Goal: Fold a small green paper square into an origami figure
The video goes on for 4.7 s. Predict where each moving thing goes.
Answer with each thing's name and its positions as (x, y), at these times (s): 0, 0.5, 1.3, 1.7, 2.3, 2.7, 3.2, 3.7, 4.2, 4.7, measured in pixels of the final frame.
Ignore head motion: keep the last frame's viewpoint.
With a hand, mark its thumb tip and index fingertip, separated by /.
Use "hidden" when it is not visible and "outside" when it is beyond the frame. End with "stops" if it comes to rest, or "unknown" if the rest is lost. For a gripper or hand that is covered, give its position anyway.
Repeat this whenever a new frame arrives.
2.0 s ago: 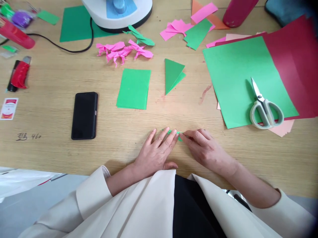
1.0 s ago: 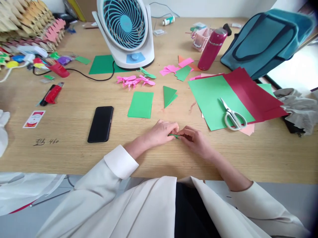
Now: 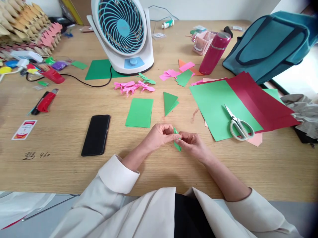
small green folded origami piece: (177, 139) (177, 140) (176, 140) (176, 139) (177, 139) (176, 137) (179, 134) (184, 142) (183, 143) (178, 133)
left hand: (182, 136)/(169, 137) (182, 136)/(170, 136) (181, 132)/(170, 135) (180, 131)/(168, 133) (183, 133)/(173, 135) (181, 132)/(171, 135) (182, 134)/(175, 136) (179, 142)/(181, 144) (181, 144)/(184, 145) (182, 135)/(174, 138)
right hand: (174, 140)/(179, 146) (173, 142)/(180, 148) (174, 141)/(179, 146) (173, 141)/(180, 147) (174, 140)/(180, 146) (175, 140)/(178, 145) (177, 137)/(179, 142) (183, 138)/(183, 138) (183, 139)/(183, 141) (181, 137)/(181, 138)

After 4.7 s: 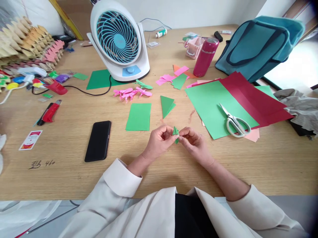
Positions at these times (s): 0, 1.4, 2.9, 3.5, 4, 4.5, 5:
small green folded origami piece: (176, 134) (175, 135) (170, 130) (172, 134) (177, 136) (181, 152) (183, 152)
left hand: (180, 135)/(173, 138) (180, 136)/(172, 139) (175, 129)/(168, 133) (178, 133)/(170, 134) (177, 135)/(173, 129) (174, 158)/(181, 157) (176, 156)/(181, 156)
right hand: (179, 137)/(179, 138) (178, 137)/(180, 143) (173, 140)/(179, 144) (176, 135)/(179, 141) (180, 135)/(182, 140) (182, 149)/(183, 152) (189, 154)/(184, 155)

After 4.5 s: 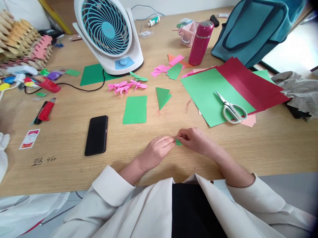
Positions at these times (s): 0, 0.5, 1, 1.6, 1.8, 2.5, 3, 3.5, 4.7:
left hand: (172, 148)/(179, 146) (174, 146)/(178, 146) (174, 146)/(176, 146) (177, 143)/(178, 144) stops
right hand: (179, 138)/(181, 142) (186, 143)/(182, 144) (185, 144)/(186, 148) (183, 143)/(184, 146) (185, 143)/(185, 146) (186, 143)/(186, 145) (185, 142)/(187, 145) (189, 145)/(186, 143) (191, 153)/(184, 145)

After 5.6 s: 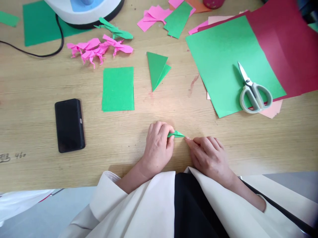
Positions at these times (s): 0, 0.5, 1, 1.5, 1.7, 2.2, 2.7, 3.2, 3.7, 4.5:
small green folded origami piece: (176, 134) (174, 133) (177, 139) (175, 130) (179, 123) (177, 124) (177, 122) (176, 130) (187, 128) (191, 137)
left hand: (170, 136)/(173, 135) (169, 137)/(176, 129) (173, 139)/(178, 137) (178, 135)/(180, 113) (181, 131)/(179, 125) (183, 133)/(177, 134) (187, 135)/(178, 130) (180, 134)/(170, 138) (185, 138)/(179, 137) (185, 138)/(180, 141)

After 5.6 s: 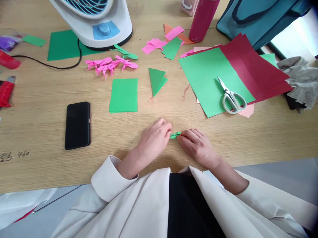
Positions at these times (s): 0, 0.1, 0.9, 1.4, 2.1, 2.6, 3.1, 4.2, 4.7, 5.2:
left hand: (169, 131)/(170, 134) (167, 132)/(169, 135) (171, 140)/(174, 141) (170, 140)/(174, 139) (166, 141)/(171, 140) (172, 138)/(173, 140) (169, 139)/(170, 141) (166, 139)/(166, 142) (167, 138)/(166, 142) (164, 139)/(167, 139)
right hand: (181, 141)/(178, 141) (181, 141)/(178, 142) (181, 141)/(176, 144) (181, 140)/(174, 139) (180, 139)/(177, 140) (179, 138)/(178, 140) (179, 138)/(178, 140) (179, 137)/(178, 137) stops

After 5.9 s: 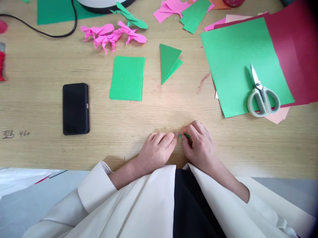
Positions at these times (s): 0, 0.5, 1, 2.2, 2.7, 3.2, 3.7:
small green folded origami piece: (183, 136) (183, 135) (183, 134) (185, 135) (192, 133) (182, 110) (176, 100)
left hand: (172, 144)/(178, 134) (175, 146)/(179, 135) (179, 153)/(181, 135) (178, 136)/(178, 134) (183, 140)/(179, 140) (197, 124)/(174, 121) (188, 106)/(172, 112)
right hand: (185, 135)/(181, 138) (191, 134)/(188, 136) (191, 136)/(188, 137) (190, 138)/(186, 138) (190, 137)/(191, 136) (181, 114)/(190, 115) (183, 102)/(182, 111)

